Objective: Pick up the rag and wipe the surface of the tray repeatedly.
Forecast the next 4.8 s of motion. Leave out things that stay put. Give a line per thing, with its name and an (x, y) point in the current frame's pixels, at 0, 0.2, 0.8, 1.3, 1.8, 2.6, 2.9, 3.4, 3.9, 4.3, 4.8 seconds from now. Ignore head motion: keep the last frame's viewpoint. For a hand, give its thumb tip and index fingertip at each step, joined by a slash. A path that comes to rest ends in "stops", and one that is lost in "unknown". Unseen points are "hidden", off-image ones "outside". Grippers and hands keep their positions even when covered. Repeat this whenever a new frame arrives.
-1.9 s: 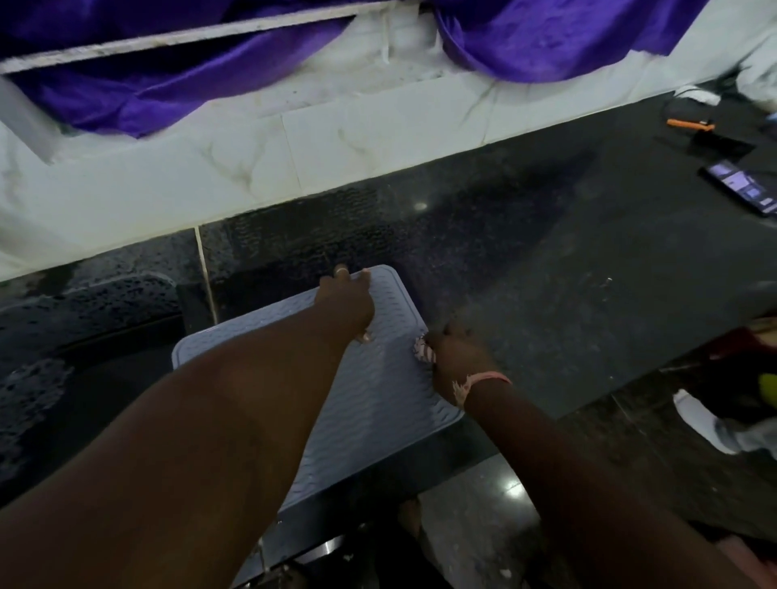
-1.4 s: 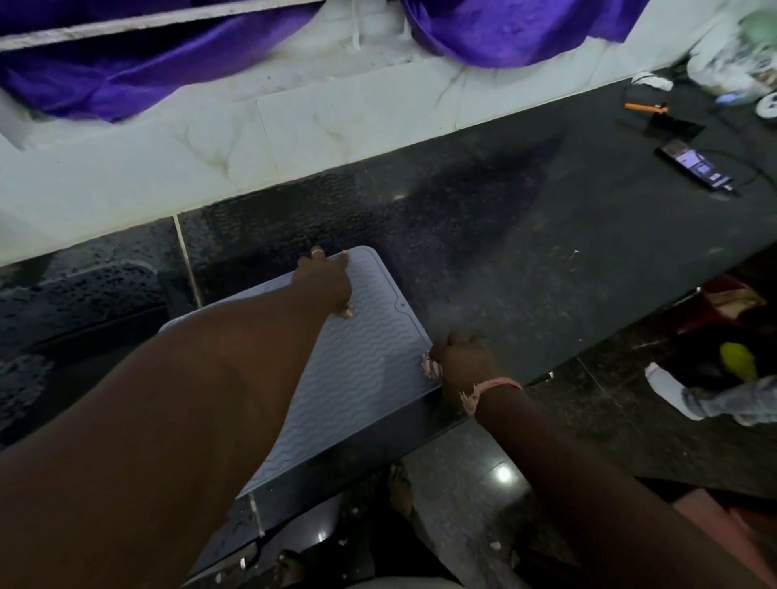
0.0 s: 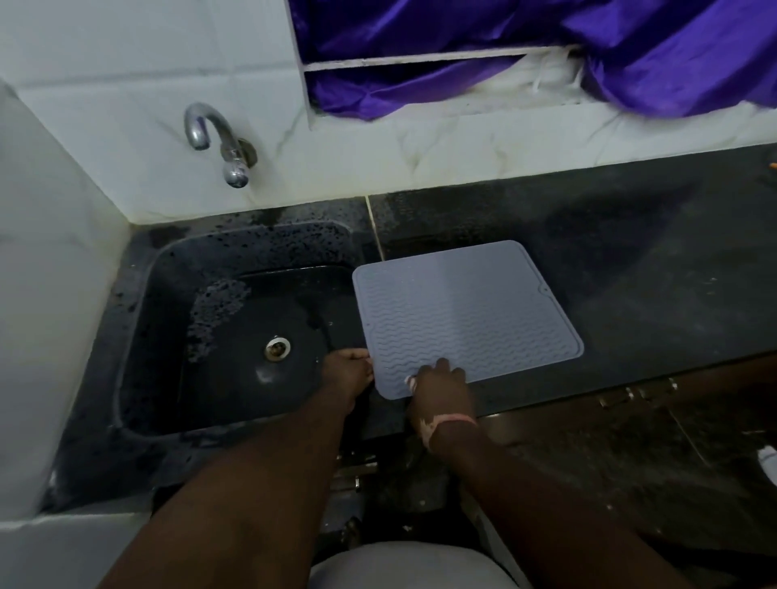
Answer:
pink checked rag: (413, 384) (377, 398) (362, 357) (366, 306) (362, 286) (358, 258) (463, 231) (432, 244) (357, 262) (511, 228) (420, 252)
left hand: (371, 365)/(375, 360) (369, 372)/(373, 363) (323, 328)/(366, 348) (310, 307)/(359, 324) (304, 284)/(353, 297) (305, 269)/(350, 280) (319, 251)/(350, 267) (329, 247)/(353, 268) (325, 246)/(355, 264) (337, 242)/(355, 265) (337, 241)/(352, 266)
right hand: (423, 390)/(417, 380) (385, 404)/(385, 391) (360, 364)/(363, 374) (367, 311)/(372, 317) (363, 287)/(365, 288) (355, 262)/(352, 270) (462, 239)/(468, 243) (433, 248)/(431, 244) (356, 261)/(360, 275) (510, 234)/(517, 239) (421, 257)/(416, 256)

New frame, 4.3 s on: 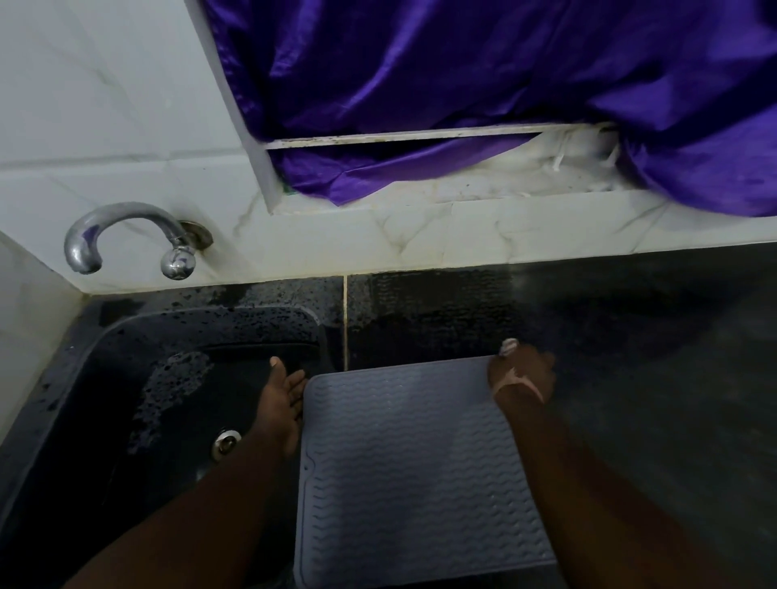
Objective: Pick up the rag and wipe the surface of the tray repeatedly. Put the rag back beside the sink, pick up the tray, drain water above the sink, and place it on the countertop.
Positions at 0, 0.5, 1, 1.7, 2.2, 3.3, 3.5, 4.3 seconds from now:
pink checked rag: (507, 347) (388, 367) (347, 404) (324, 424) (304, 436) (259, 412) (185, 410) (102, 352)
left hand: (279, 358)/(309, 375) (276, 362)/(304, 378) (294, 387)/(316, 398) (297, 397)/(320, 381) (293, 392)/(295, 352) (238, 414)/(227, 402) (141, 382)/(166, 375) (65, 355)/(80, 341)
right hand: (505, 357)/(514, 361) (387, 378)/(385, 370) (346, 381)/(331, 383) (354, 391)/(330, 400) (297, 446)/(297, 431) (275, 401)/(269, 392) (191, 363)/(182, 362) (109, 355)/(113, 344)

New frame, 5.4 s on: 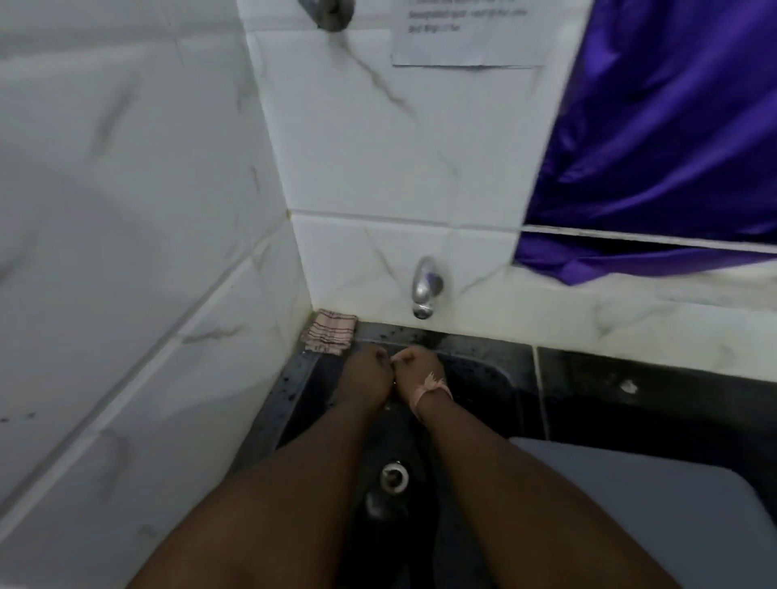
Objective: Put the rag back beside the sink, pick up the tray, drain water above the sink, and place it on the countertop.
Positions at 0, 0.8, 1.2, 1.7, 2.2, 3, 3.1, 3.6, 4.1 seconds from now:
grey silicone drying tray: (643, 534) (630, 559) (618, 555) (646, 566) (677, 467) (661, 443) (659, 441) (660, 443) (668, 437)
left hand: (385, 359)/(389, 362) (554, 540)/(525, 519) (533, 514)/(525, 524) (569, 481)/(572, 505) (606, 396)/(603, 411) (588, 382)/(585, 394) (587, 381)/(581, 395) (594, 397)/(579, 398) (598, 454)/(583, 447)
right hand: (397, 362)/(388, 368) outside outside outside outside outside outside outside outside

